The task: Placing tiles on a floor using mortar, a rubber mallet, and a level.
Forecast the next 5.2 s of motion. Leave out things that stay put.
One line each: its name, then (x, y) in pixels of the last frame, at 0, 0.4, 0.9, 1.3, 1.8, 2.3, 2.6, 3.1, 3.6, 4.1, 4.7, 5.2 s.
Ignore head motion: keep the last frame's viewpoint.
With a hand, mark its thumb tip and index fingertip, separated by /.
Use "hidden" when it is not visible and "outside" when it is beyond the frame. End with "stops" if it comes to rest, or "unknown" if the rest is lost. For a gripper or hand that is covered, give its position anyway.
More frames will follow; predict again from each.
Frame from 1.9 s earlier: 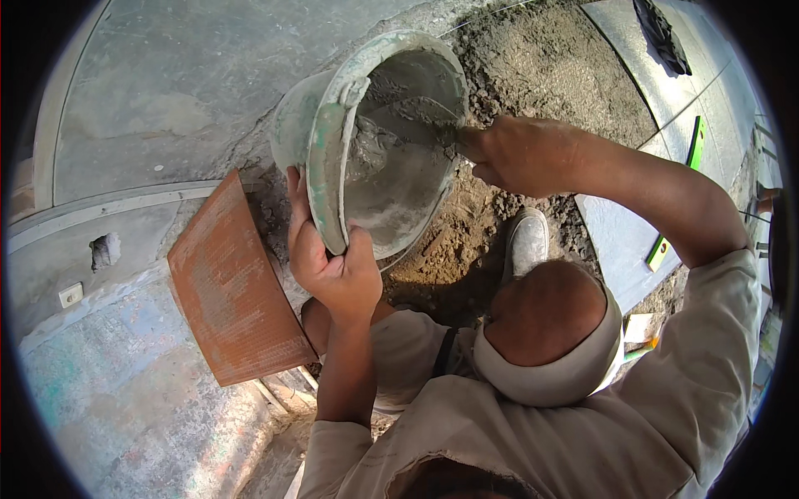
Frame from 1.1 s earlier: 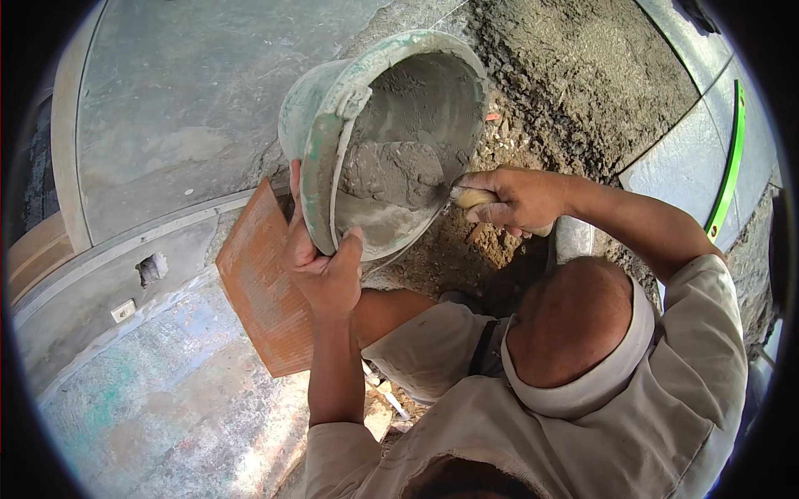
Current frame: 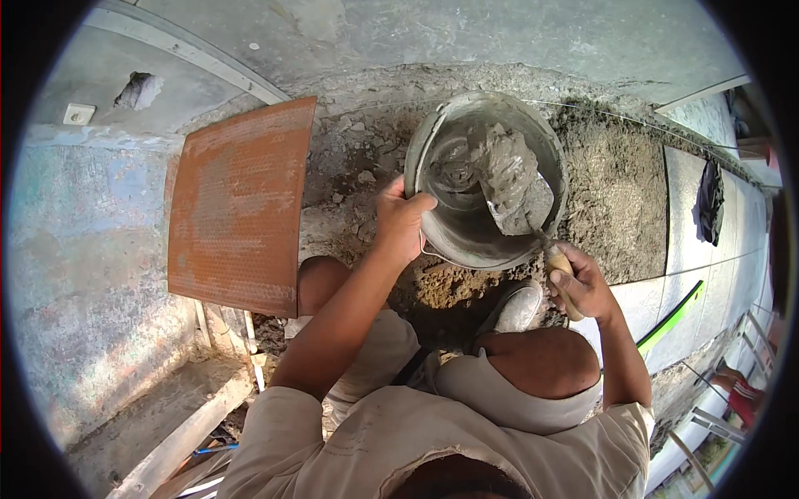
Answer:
green mortar bucket: (484, 181) (493, 208) (492, 222) stops
wooden-handled steel trowel: (528, 215) (544, 215) (556, 212) (467, 166) (240, 230) (316, 202) (338, 212) (336, 224) (407, 250) (326, 226) (335, 235) (233, 177)
square terracotta-backed tile: (241, 206) (241, 206) (241, 206) (240, 217) (234, 250) (233, 244) (235, 239) (239, 239) (239, 240) (237, 238) (230, 243) (231, 242)
left hand: (436, 200)/(436, 177) (462, 206)/(429, 185) (260, 297)/(248, 316) (241, 276)/(244, 256) (245, 310)/(241, 288) (243, 306)/(244, 283) (233, 313)/(243, 286) (219, 315)/(233, 283) (219, 313)/(232, 282) (224, 311)/(233, 282) (223, 312)/(239, 276) (228, 313)/(246, 278)
right hand: (551, 274)/(543, 247) (574, 275)/(570, 264) (593, 285)/(580, 256) (533, 261)/(518, 210) (293, 245)/(271, 212) (355, 227)/(345, 205) (360, 240)/(359, 223) (361, 254)/(360, 237) (424, 285)/(417, 270) (350, 244)/(365, 268) (371, 258)/(374, 230) (253, 167)/(258, 146)

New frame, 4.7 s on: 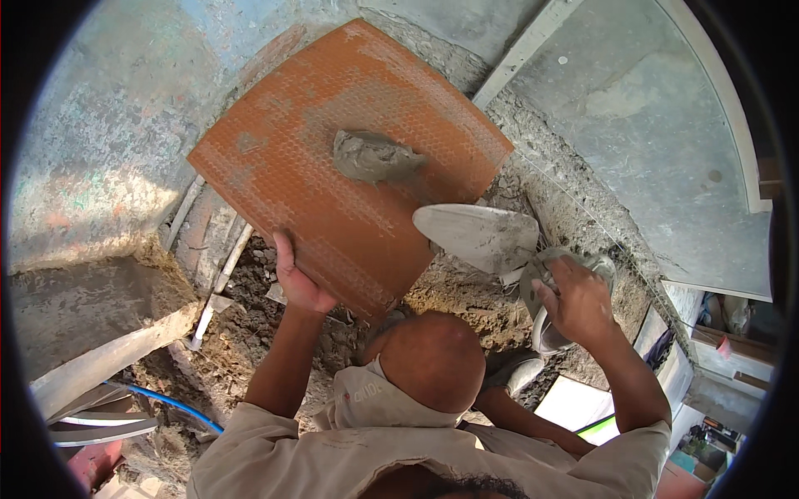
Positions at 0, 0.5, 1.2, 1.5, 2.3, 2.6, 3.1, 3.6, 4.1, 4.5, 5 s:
wooden-handled steel trowel: (499, 243) (397, 102) (360, 147) (347, 109) (349, 82) (306, 195) (388, 146) (405, 113) (374, 76) (381, 47) (368, 64)
square terracotta-backed tile: (351, 162) (344, 162) (330, 159) (333, 160) stops
left hand: (271, 234)/(314, 204) (270, 239)/(312, 211) (269, 244)/(311, 215) (268, 242)/(316, 211) (271, 241)/(315, 210) (260, 247)/(311, 214) (261, 244)/(315, 210) (256, 249)/(303, 216) stops
right hand: (536, 284)/(546, 263) (441, 116)/(452, 104) (390, 144)/(419, 161) (386, 123)/(402, 118) (366, 97)/(387, 109) (345, 201)/(371, 201) (428, 170)/(443, 184) (443, 126)/(455, 136) (395, 92)/(419, 108) (394, 63)/(413, 77) (397, 68)/(419, 81)

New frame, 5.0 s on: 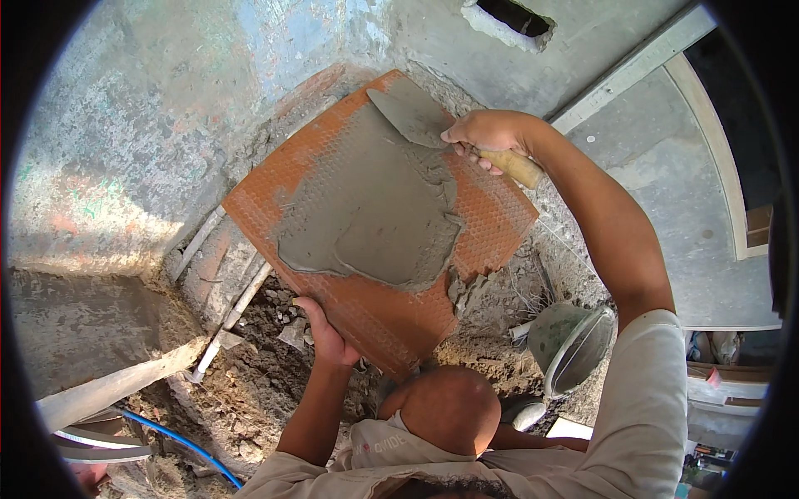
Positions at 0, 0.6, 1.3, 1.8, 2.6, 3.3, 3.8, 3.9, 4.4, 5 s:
wooden-handled steel trowel: (422, 125) (462, 226) (524, 230) (436, 317) (469, 309) (331, 192) (392, 145) (405, 133) (429, 121) (386, 148)
square terracotta-backed tile: (380, 217) (381, 217) (389, 216) (392, 220) (385, 226) (369, 236) (373, 227) stops
left hand: (294, 301)/(340, 272) (290, 299)/(335, 270) (285, 295)/(323, 267) (288, 290)/(323, 260) (288, 294)/(338, 255) (311, 300)/(362, 271) (309, 297)/(357, 272) stops
right hand: (449, 134)/(469, 151) (507, 236)/(510, 242) (545, 257)/(550, 273) (474, 341)/(474, 338) (517, 301)/(523, 290) (390, 188)/(401, 182) (429, 158)/(443, 152) (441, 150)/(455, 148) (458, 145)/(474, 155) (412, 171)/(427, 179)

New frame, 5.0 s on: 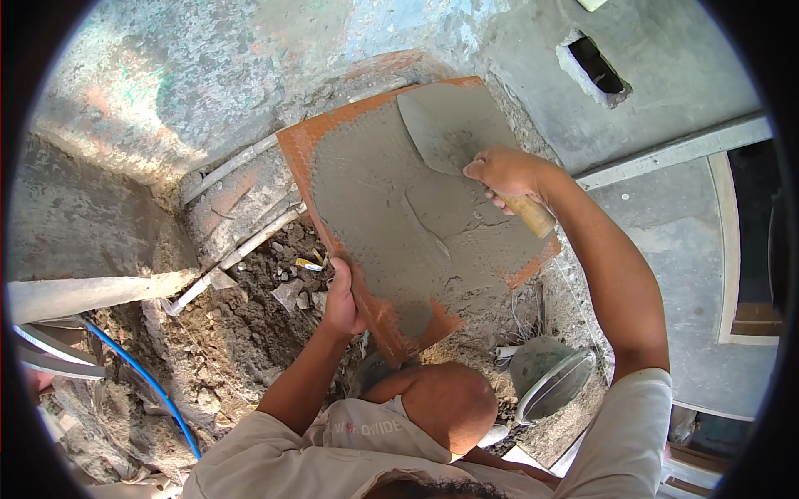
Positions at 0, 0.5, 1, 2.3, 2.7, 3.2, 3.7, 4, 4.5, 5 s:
wooden-handled steel trowel: (449, 142) (381, 170) (360, 164) (444, 363) (429, 324) (443, 374) (521, 269) (566, 269) (437, 303) (517, 218)
square terracotta-backed tile: (415, 208) (414, 211) (411, 214) (411, 236) (421, 221) (422, 228) (419, 210) (421, 209) (425, 214) (416, 206)
left hand: (330, 258)/(378, 245) (336, 257)/(374, 244) (329, 254)/(383, 246) (308, 243)/(348, 231) (313, 238)/(347, 225) (308, 240)/(343, 226) (304, 235)/(329, 224) (306, 231)/(328, 218) (306, 237)/(333, 224) (306, 238)/(331, 225)
right hand: (467, 171)/(476, 183) (412, 198)/(427, 202) (389, 196)/(406, 189) (492, 376)/(500, 367) (482, 352)/(487, 342) (491, 401)/(496, 394) (539, 309)/(544, 307) (573, 295)/(576, 293) (485, 341)/(492, 337) (538, 258)/(542, 262)

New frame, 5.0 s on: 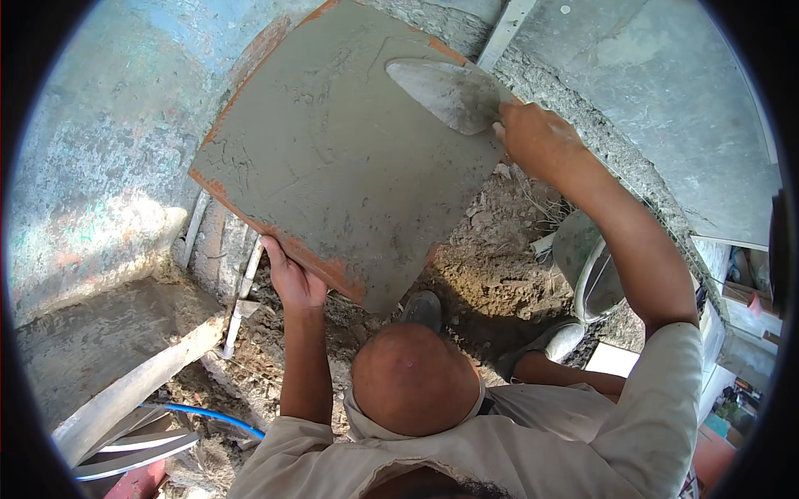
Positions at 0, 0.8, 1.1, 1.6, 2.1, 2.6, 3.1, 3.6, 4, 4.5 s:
wooden-handled steel trowel: (458, 99) (560, 100) (412, 22) outside (283, 131) (364, 272) (441, 312) (454, 319) (499, 282) (362, 149)
square terracotta-backed tile: (352, 147) (362, 146) (359, 145) (356, 148) (343, 157) (344, 154) (357, 160) (361, 161) (365, 161) (350, 146)
left hand: (264, 239)/(287, 213) (262, 240)/(283, 216) (265, 247)/(287, 224) (266, 249)/(290, 228) (269, 234)/(297, 206) (252, 248)/(292, 208) (251, 221)/(279, 192) (248, 214)/(273, 191) (246, 219)/(271, 194) (253, 226)/(279, 198)
right hand: (506, 129)/(518, 131) (589, 135)/(596, 133) (456, 37)/(470, 36) outside/(429, 6) (317, 129)/(340, 131) (421, 268)/(427, 246) (505, 302)/(513, 285) (515, 299)/(526, 284) (548, 273)/(554, 258) (422, 139)/(434, 127)

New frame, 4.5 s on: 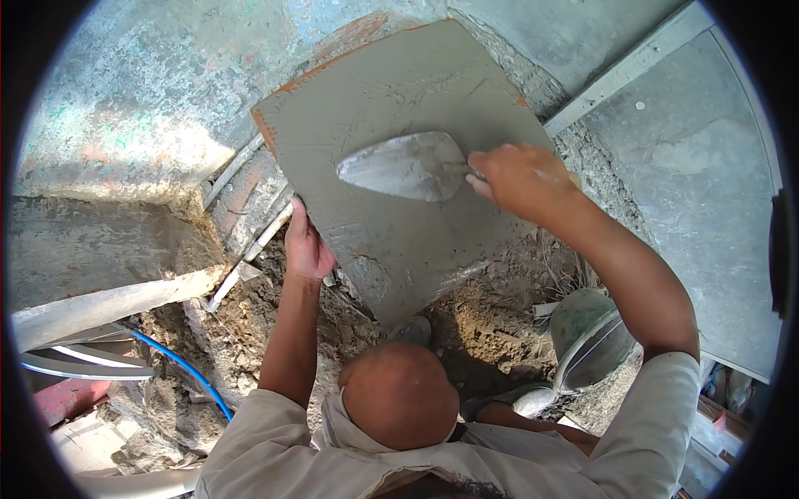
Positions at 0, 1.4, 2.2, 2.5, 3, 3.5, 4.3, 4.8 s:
wooden-handled steel trowel: (418, 167) (314, 115) (283, 192) (494, 152) (606, 373) (588, 370) stops
square terracotta-backed tile: (406, 160) (397, 170) (389, 166) (411, 160) (413, 167) (415, 161) (412, 159) (412, 138)
left hand: (290, 199)/(321, 181) (305, 198)/(337, 185) (305, 208)/(332, 196) (294, 200)/(319, 188) (280, 198)/(305, 185) (291, 196)/(312, 186) (300, 56)/(295, 64) (323, 29)/(322, 36)
right hand: (476, 179)/(489, 171) (343, 112)/(363, 103) (327, 180)/(357, 168) (558, 206)/(574, 205) (612, 406)/(615, 410) (627, 346)/(632, 344) (500, 244)/(488, 242) (486, 233)/(473, 227)

